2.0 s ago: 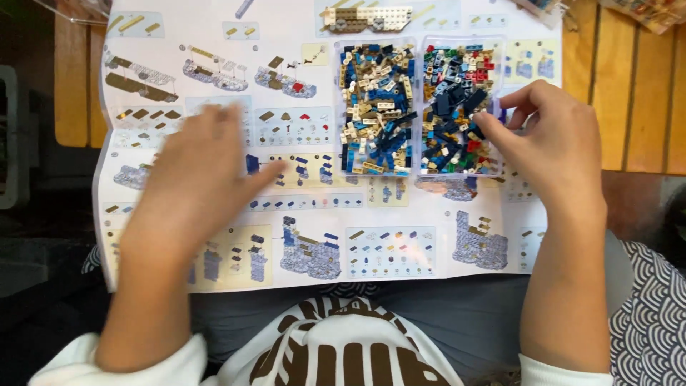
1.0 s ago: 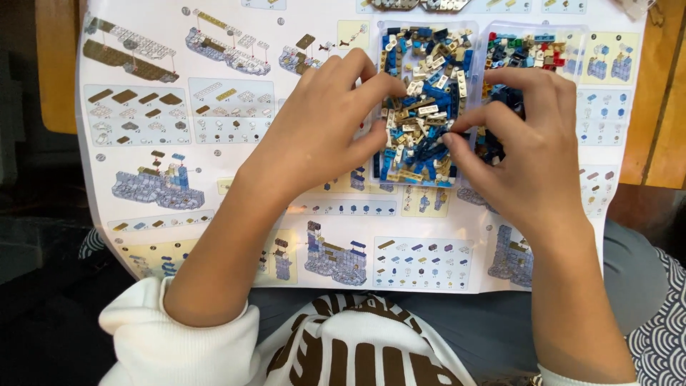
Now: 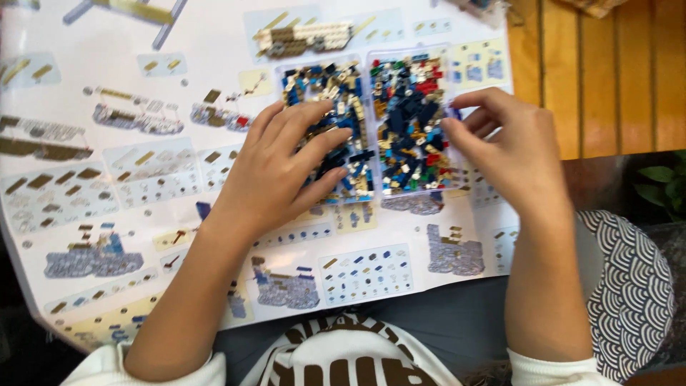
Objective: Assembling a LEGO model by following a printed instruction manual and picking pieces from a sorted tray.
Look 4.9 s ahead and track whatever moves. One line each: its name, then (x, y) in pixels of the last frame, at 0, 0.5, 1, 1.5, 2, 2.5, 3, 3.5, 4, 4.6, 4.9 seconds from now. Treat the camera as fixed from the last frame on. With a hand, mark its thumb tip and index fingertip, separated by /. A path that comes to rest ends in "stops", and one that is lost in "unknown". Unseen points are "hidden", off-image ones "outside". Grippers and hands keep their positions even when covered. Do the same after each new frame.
clear purple two-compartment brick tray: (368, 127) (519, 87) (553, 80) stops
plastic bag of small multicolored bricks: (480, 9) (480, 9) outside outside (285, 73) (278, 68) (286, 78) (279, 87) (295, 90) (307, 91) (303, 91)
left hand: (344, 168)/(345, 133) (344, 170)/(347, 126) (337, 171)/(339, 136) (342, 166)/(343, 124) (310, 178)/(302, 89) (302, 143)/(296, 92) (303, 141)/(296, 87) (285, 125)/(286, 88) (259, 129)/(278, 94) (266, 134)/(296, 75) (267, 135)/(301, 78)
right hand: (447, 122)/(450, 109) (613, 87)/(608, 72) outside (421, 13)/(438, 11) (303, 158)/(291, 146) (336, 140)/(345, 99) (344, 137)/(354, 127) (345, 128)/(337, 127) (362, 120)/(342, 122) (357, 130)/(352, 127) (335, 132)/(332, 126)

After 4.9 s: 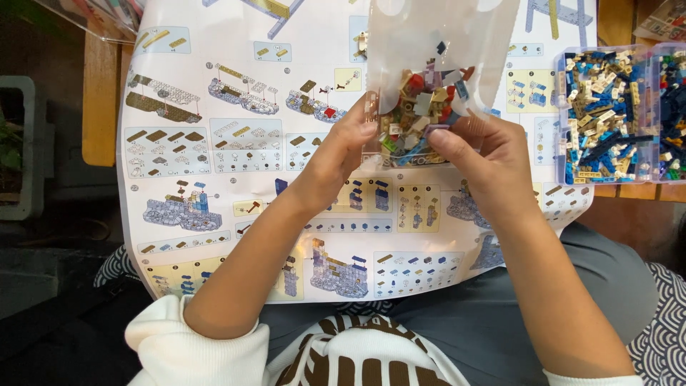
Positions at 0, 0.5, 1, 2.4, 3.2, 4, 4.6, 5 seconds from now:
plastic bag of small multicolored bricks: (434, 86) (438, 84) (440, 81) (445, 76) (434, 106) (412, 86) outside outside
small plastic packet of bricks: (665, 21) (665, 21) (665, 21) (665, 21) (665, 21) (665, 21) (665, 21) outside
left hand: (377, 123)/(407, 78) (398, 129)/(412, 84) (409, 155)/(402, 85) (401, 156)/(403, 83) (407, 140)/(408, 81) (405, 143)/(401, 122) (625, 15)/outside (647, 16)/outside
right hand: (429, 131)/(423, 127) (425, 132)/(425, 122) (429, 130)/(432, 134) (426, 133)/(434, 138) (417, 153)/(416, 138) (440, 129)/(462, 140) outside outside

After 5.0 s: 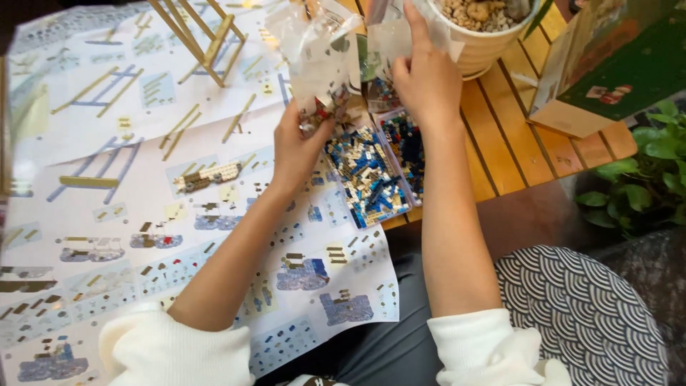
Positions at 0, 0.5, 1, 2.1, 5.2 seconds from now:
plastic bag of small multicolored bricks: (324, 84) (316, 75) (334, 79) (351, 79) hidden
small plastic packet of bricks: (386, 73) (414, 109) (414, 108) (430, 110) hidden
clear bag with round green plate and larger pieces: (417, 49) (417, 49) (417, 49) (460, 34) (152, 197)
left hand: (332, 118)/(324, 94) (326, 117)/(312, 106) (338, 114)/(324, 113) (349, 108)/(319, 76) (149, 244)/(161, 224)
right hand: (407, 58)/(405, 14) (444, 106)/(435, 102) (440, 106)/(437, 101) (521, 6)/(514, 19) (249, 240)/(251, 192)

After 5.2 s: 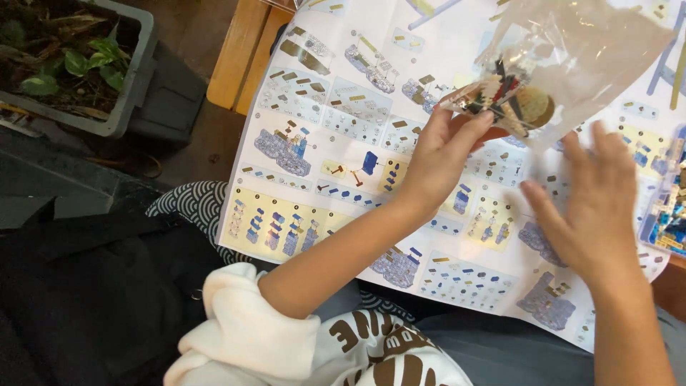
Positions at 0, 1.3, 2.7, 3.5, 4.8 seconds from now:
clear bag with round green plate and larger pieces: (557, 70) (533, 98) (551, 174) (530, 122) (509, 112)
long narrow white brick plate: hidden (473, 129) (505, 172) outside (659, 130)
left hand: (486, 117)/(486, 102) (463, 108)/(476, 99) (496, 165)/(518, 123) (475, 144)/(485, 107) (463, 137)/(473, 99)
right hand: (533, 181)/(573, 132) (641, 108)/(616, 81) (554, 166)/(535, 150) outside (664, 136)/(655, 109)

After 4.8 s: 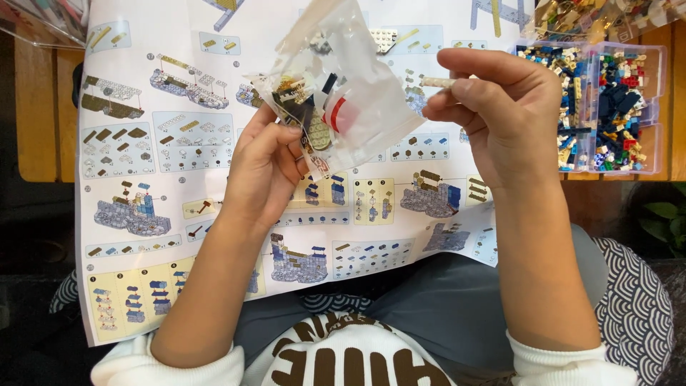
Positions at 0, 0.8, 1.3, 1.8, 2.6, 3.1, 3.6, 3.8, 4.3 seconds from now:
clear bag with round green plate and larger pieces: (334, 94) (355, 87) (353, 120) (401, 95) (379, 97) (392, 117) (402, 133) (396, 140) (394, 148)
long narrow white brick plate: (445, 83) (406, 78) (387, 76) stops
left hand: (297, 135)/(296, 91) (299, 119)/(299, 92) (314, 145)/(292, 124) (314, 147)/(280, 88) (316, 135)/(291, 81) (327, 137)/(327, 104) (325, 138)/(328, 108) (322, 136)/(327, 108) (331, 144)/(327, 120)
right hand: (456, 84)/(444, 59) (415, 67)/(421, 56) (440, 86)/(422, 95) (453, 83)/(450, 89) (467, 106)/(454, 61) (426, 134)/(418, 99) (406, 155)/(392, 132) (406, 150)/(381, 134) (384, 142)/(373, 122)

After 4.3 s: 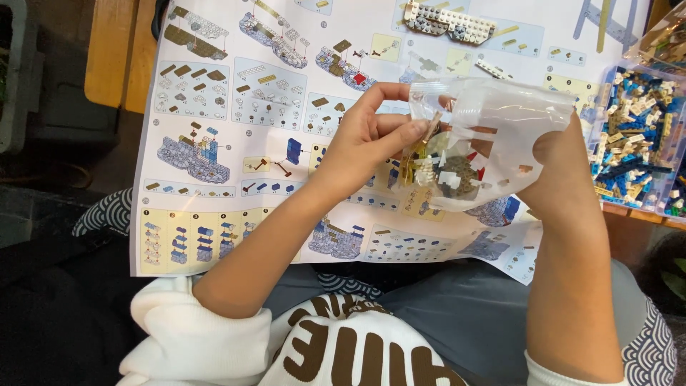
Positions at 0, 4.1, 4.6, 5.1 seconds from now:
left hand: (419, 127)/(416, 101) (332, 179)/(297, 118) (333, 176)/(293, 113) (326, 179)/(293, 114)

